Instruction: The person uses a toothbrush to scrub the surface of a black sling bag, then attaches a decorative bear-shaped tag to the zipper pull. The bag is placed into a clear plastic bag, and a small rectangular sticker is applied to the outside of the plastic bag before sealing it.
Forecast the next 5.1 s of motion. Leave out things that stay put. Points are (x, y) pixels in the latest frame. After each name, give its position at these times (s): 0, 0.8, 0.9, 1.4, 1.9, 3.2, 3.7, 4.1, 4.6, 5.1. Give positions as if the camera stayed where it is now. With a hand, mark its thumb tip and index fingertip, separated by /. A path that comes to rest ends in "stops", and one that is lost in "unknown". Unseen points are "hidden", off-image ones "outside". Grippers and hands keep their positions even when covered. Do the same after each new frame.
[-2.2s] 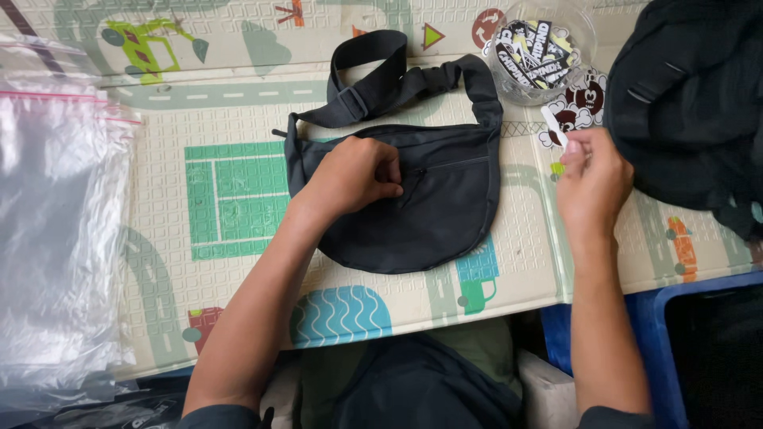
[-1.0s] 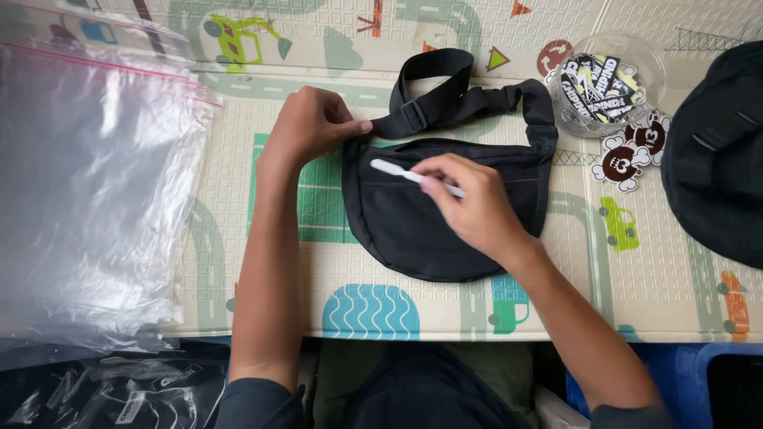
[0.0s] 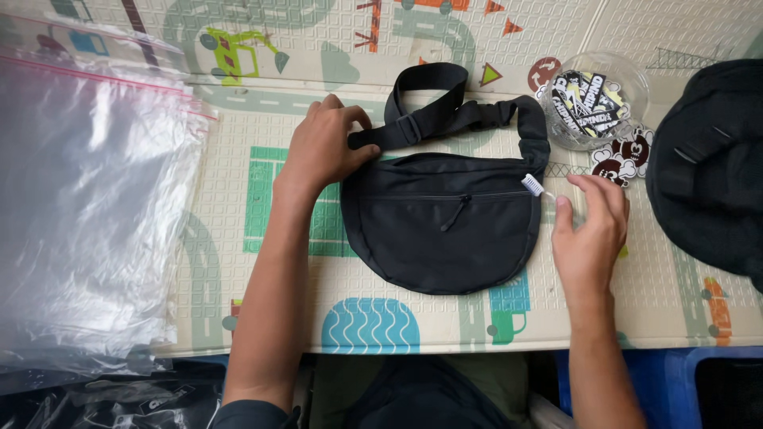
black sling bag: (441, 223) (442, 212) (445, 200) (425, 168) (413, 229) (421, 228) (418, 229) (417, 220) (409, 219) (411, 220)
white toothbrush: (554, 203) (583, 180) stops
left hand: (377, 152)/(367, 131) (342, 118)/(344, 116) (320, 95)/(332, 99) (339, 69)/(317, 35) (360, 149)/(326, 84) (455, 131)/(454, 137) (447, 112)/(445, 125) (398, 89)/(399, 96) (297, 99)/(291, 109) (331, 132)/(332, 75)
right hand: (565, 198)/(571, 179) (349, 206)/(352, 167) (358, 191)/(343, 161) (567, 106)/(545, 67) (481, 141)/(476, 156) (469, 147)/(474, 126) (472, 149)/(478, 127) (485, 153)/(489, 127) (504, 137)/(491, 111) (500, 131)/(499, 111)

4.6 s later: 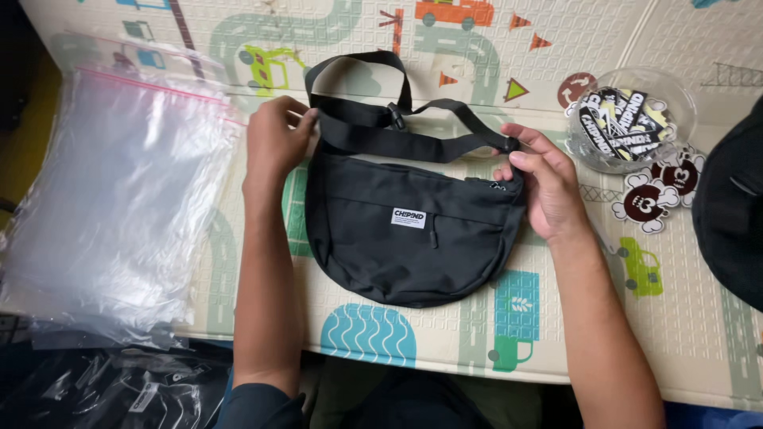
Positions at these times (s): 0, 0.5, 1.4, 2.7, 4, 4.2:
black sling bag: (414, 232) (415, 234) (421, 234) (440, 216) (457, 227) (452, 233)
left hand: (316, 111)/(311, 120) (346, 144)/(349, 90) (283, 130)/(268, 101) (237, 80)/(211, 50) (216, 102)/(207, 69) (209, 104)/(184, 57)
right hand: (513, 157)/(503, 129) (512, 150)/(514, 130) (535, 140)/(532, 124) (620, 123)/(606, 124) (631, 127)/(622, 133) (597, 148)/(562, 144)

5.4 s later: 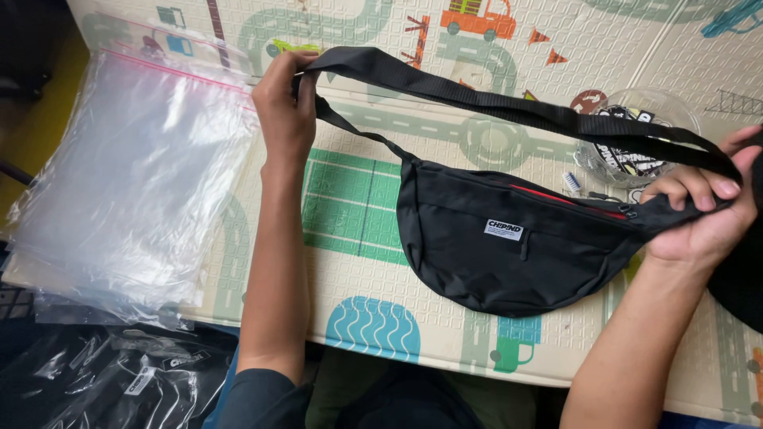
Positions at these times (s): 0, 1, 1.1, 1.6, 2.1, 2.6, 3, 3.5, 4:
black sling bag: (510, 241) (499, 245) (499, 245) (499, 245) (500, 245) (491, 249) (479, 248) (478, 248) (478, 241)
left hand: (310, 68)/(316, 66) (294, 62)/(302, 65) (296, 65)/(310, 80) (290, 77)/(311, 97) (308, 85)/(306, 98) (341, 85)/(323, 111) (282, 75)/(287, 83) (287, 61)/(297, 78) (454, 184)/(453, 124)
right hand: (753, 153)/(757, 138) (701, 147)/(704, 141) (699, 149)/(705, 140) (685, 152)/(693, 140) (692, 151)/(699, 139) (587, 172)/(582, 153) (620, 161)/(619, 146) (572, 172)/(562, 161) (476, 149)/(471, 120)

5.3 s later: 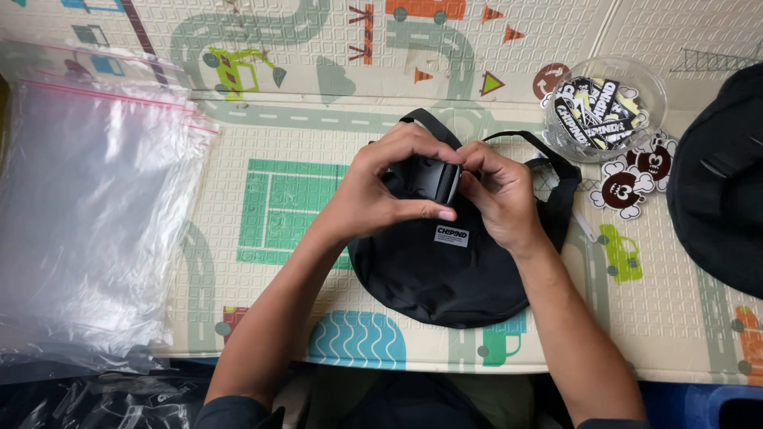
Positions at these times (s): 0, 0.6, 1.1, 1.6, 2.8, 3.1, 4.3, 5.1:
black sling bag: (447, 250) (444, 249) (428, 248) (412, 231) (410, 241) (411, 244) (406, 260) (405, 256)
left hand: (458, 220)/(455, 158) (455, 220)/(455, 160) (146, 58)/(160, 44) (129, 76)/(168, 80) (394, 172)/(396, 163) (387, 163)/(400, 119) (387, 185)/(388, 183) (382, 165)/(376, 145)
right hand: (453, 175)/(454, 178) (452, 177)/(461, 184) (509, 163)/(507, 121) (551, 143)/(541, 110) (455, 182)/(450, 168) (441, 188)/(438, 186) (439, 170)/(429, 146) (446, 179)/(447, 137)

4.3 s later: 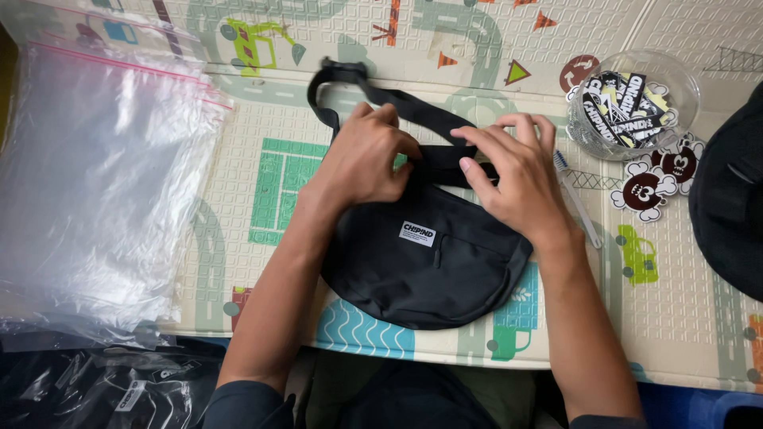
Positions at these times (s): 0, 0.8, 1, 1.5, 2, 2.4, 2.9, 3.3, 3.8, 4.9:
black sling bag: (422, 250) (420, 246) (419, 247) (419, 249) (420, 250) (424, 252) (423, 250) (441, 241) (438, 243) (441, 255)
left hand: (406, 172)/(407, 170) (402, 151)/(398, 130) (400, 150)/(404, 108) (411, 140)/(404, 127) (441, 192)/(432, 176) (441, 206)/(435, 197) (441, 207)/(439, 200) (464, 194)/(458, 190) (473, 182)/(468, 175) (422, 182)/(420, 183)
right hand: (463, 159)/(454, 134) (467, 170)/(473, 126) (468, 172)/(475, 127) (460, 182)/(464, 160) (456, 181)/(467, 157) (477, 175)/(498, 172) (484, 173)/(504, 176) (474, 194)/(496, 190) (470, 228)/(461, 231) (482, 209)/(457, 205)

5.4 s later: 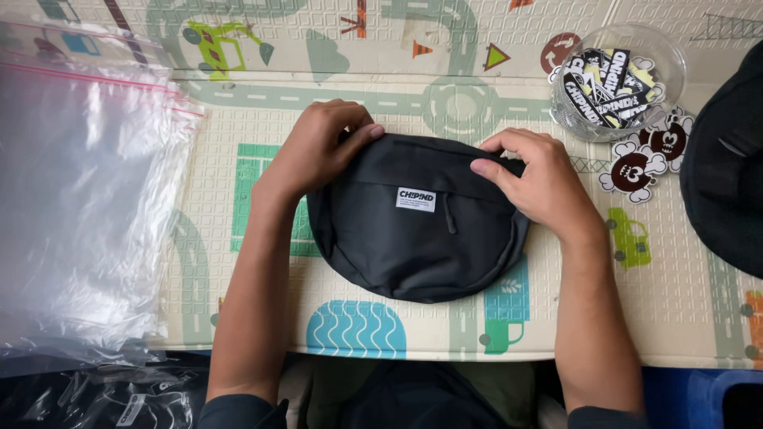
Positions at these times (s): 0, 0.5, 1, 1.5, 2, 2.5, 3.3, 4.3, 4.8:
black sling bag: (417, 217) (423, 158) (429, 177) (392, 200) stops
left hand: (381, 130)/(368, 142) (374, 159)/(348, 161) (369, 116)/(348, 129) (451, 170)/(463, 120) (465, 192)/(465, 175) (464, 181)/(486, 156) (461, 182)/(473, 152) (485, 140)/(475, 142) (486, 128)/(480, 130)
right hand: (475, 163)/(480, 156) (541, 165)/(544, 153) (537, 149)/(539, 133) (500, 139)/(500, 138) (492, 165)/(487, 157) (488, 163)/(487, 147) (492, 148)/(492, 143) (591, 82)/(584, 74) (642, 34)/(637, 35)

